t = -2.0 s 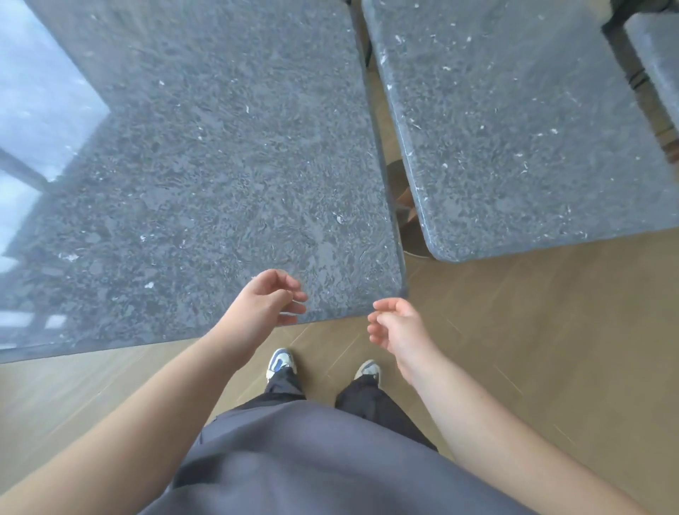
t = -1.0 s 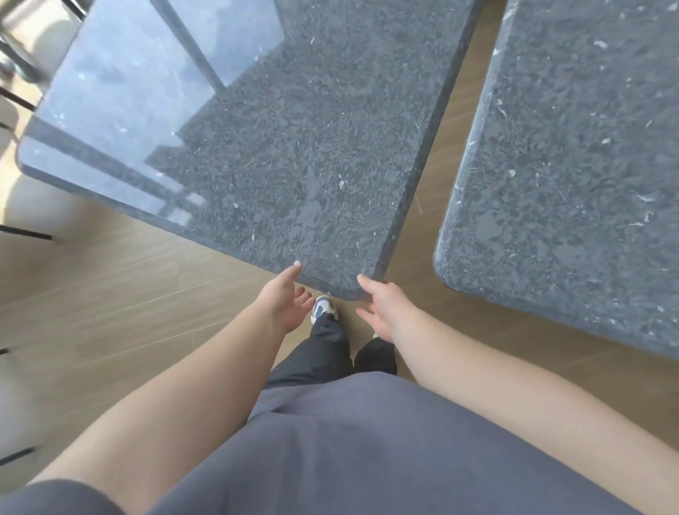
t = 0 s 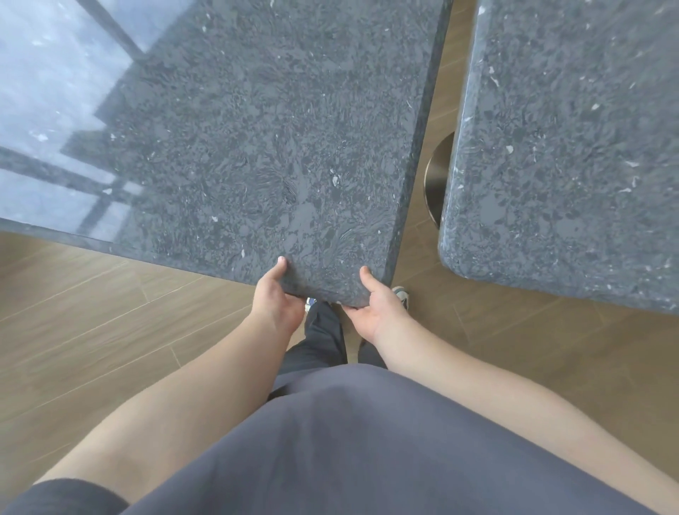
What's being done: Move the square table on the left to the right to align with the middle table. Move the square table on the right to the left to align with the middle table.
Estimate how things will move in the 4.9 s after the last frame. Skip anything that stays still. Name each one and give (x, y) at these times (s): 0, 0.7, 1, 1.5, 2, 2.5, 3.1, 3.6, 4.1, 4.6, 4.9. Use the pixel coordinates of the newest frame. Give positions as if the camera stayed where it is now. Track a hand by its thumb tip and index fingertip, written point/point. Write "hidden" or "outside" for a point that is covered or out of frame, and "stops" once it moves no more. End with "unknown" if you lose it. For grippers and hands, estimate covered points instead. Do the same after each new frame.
square dark grey stone-top table: (207, 69) (209, 72) (210, 65) (215, 57) (214, 64) (244, 28) stops
left hand: (291, 256)/(303, 258) (281, 250)/(302, 258) (313, 242)/(336, 251) (323, 239)/(347, 249) (343, 253)/(349, 253) (305, 290)/(312, 278) outside outside unknown
right hand: (355, 267)/(350, 272) (366, 263)/(363, 272) (396, 251)/(391, 259) (404, 247)/(396, 254) (407, 244)/(398, 254) (398, 277)/(399, 275) (108, 375)/(80, 356) outside outside unknown

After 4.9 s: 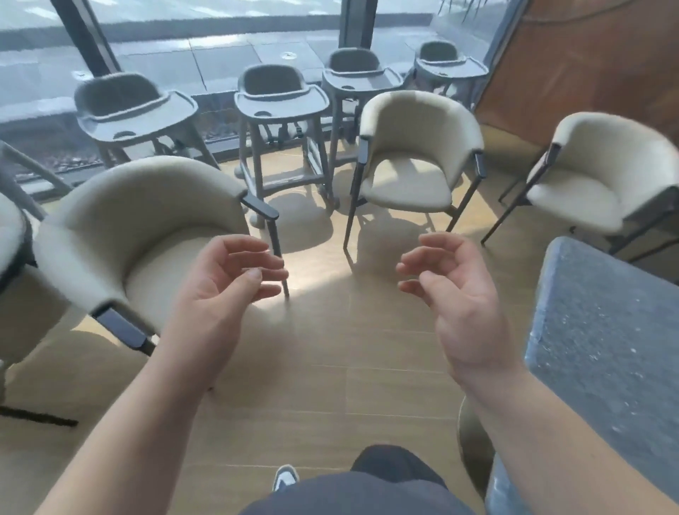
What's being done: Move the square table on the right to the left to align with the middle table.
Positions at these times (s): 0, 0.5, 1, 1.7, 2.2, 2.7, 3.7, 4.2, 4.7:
left hand: (253, 274)/(267, 251) (402, 153)/(419, 137) (465, 94)/(478, 81) (545, 53)/(558, 48) outside outside outside outside outside
right hand: (426, 277)/(420, 244) (512, 186)/(515, 165) (544, 118)/(548, 102) (590, 74)/(598, 66) outside outside outside outside outside

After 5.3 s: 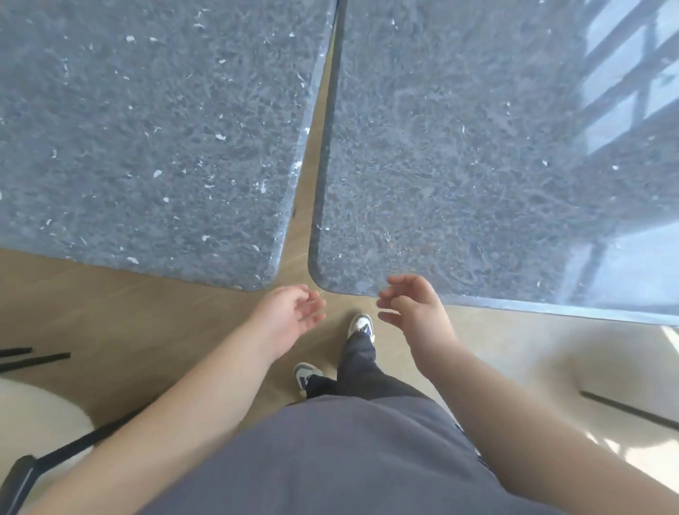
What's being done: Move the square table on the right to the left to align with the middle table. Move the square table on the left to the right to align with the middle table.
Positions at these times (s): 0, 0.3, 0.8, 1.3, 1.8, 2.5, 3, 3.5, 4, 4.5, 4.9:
square dark grey stone-top table: (499, 138) (499, 138) (470, 156) (478, 147) (474, 147) (467, 146) (475, 129) (493, 140) stops
left hand: (304, 300)/(309, 292) (323, 280)/(325, 287) (345, 263)/(350, 266) (345, 264)/(356, 273) (333, 257)/(340, 266) (321, 248)/(328, 258) (321, 249)/(324, 253) (296, 252)/(300, 257) (210, 170)/(212, 149) (54, 80)/(55, 51) (219, 74)/(236, 53)
right hand: (396, 305)/(389, 286) (387, 300)/(380, 304) (409, 267)/(385, 272) (404, 265)/(387, 271) (392, 260)/(377, 269) (379, 254)/(365, 262) (378, 253)/(362, 261) (363, 246)/(365, 256) (377, 156)/(366, 153) (260, 87)/(262, 55) (490, 200)/(511, 136)

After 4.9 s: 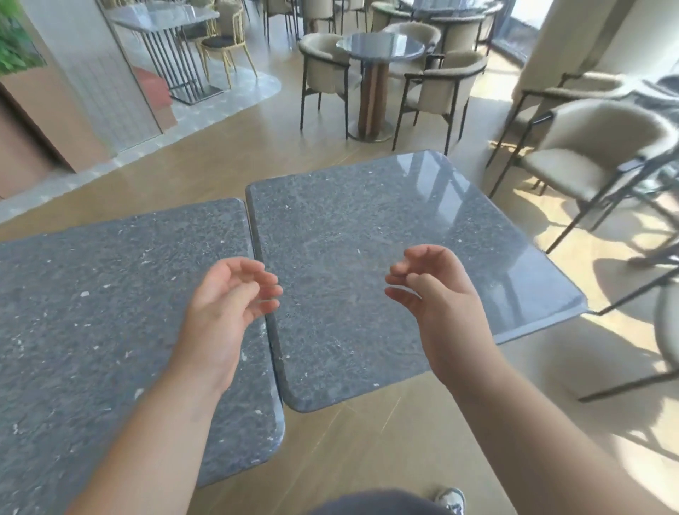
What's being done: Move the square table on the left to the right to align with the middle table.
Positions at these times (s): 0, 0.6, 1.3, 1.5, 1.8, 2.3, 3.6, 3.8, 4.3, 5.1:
left hand: (251, 286)/(265, 273) outside outside outside outside outside (482, 30)/(482, 18) (467, 19)/(466, 8) (420, 19)/(418, 8) (336, 40)/(329, 29)
right hand: (411, 283)/(403, 257) outside outside outside outside outside (516, 21)/(511, 11) (494, 9)/outside (445, 7)/(438, 1) (331, 24)/(326, 15)

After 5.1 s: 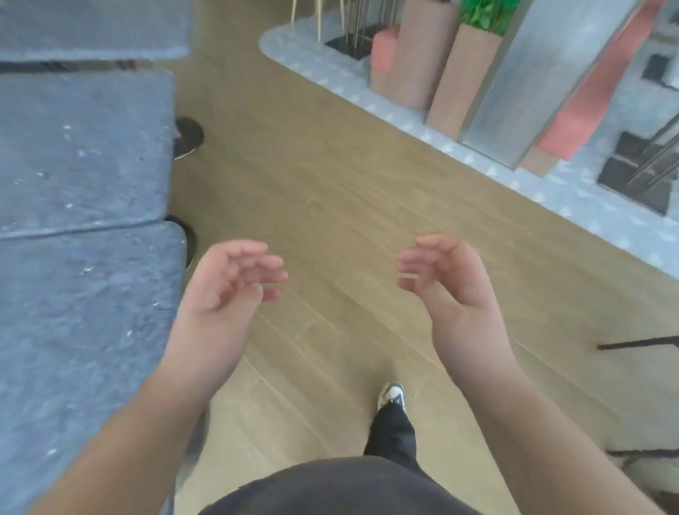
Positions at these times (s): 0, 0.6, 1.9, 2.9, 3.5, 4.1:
square dark grey stone-top table: (74, 356) (74, 356) (74, 356) outside outside outside
left hand: (253, 287)/(262, 251) (228, 194)/(224, 164) (173, 283)/(189, 294) (148, 277)/(161, 271) (144, 273)/(162, 271) (144, 274)/(159, 266)
right hand: (420, 280)/(416, 246) (325, 139)/(308, 122) (176, 231)/(182, 237) (152, 237)/(156, 243) (152, 238)/(161, 246) (152, 235)/(160, 240)

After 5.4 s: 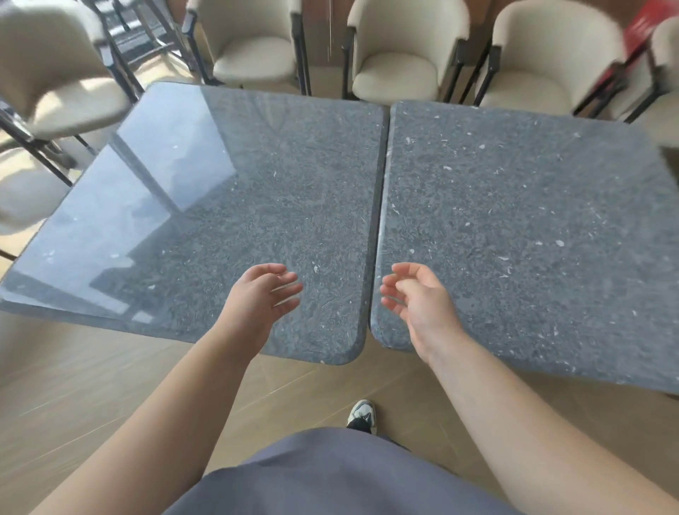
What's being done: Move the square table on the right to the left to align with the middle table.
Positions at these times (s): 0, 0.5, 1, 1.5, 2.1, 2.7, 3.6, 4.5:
left hand: (281, 281)/(283, 270) (133, 328)/(141, 309) outside outside outside outside outside outside
right hand: (401, 287)/(392, 271) (324, 354)/(313, 331) (155, 379)/(126, 352) outside outside outside outside outside

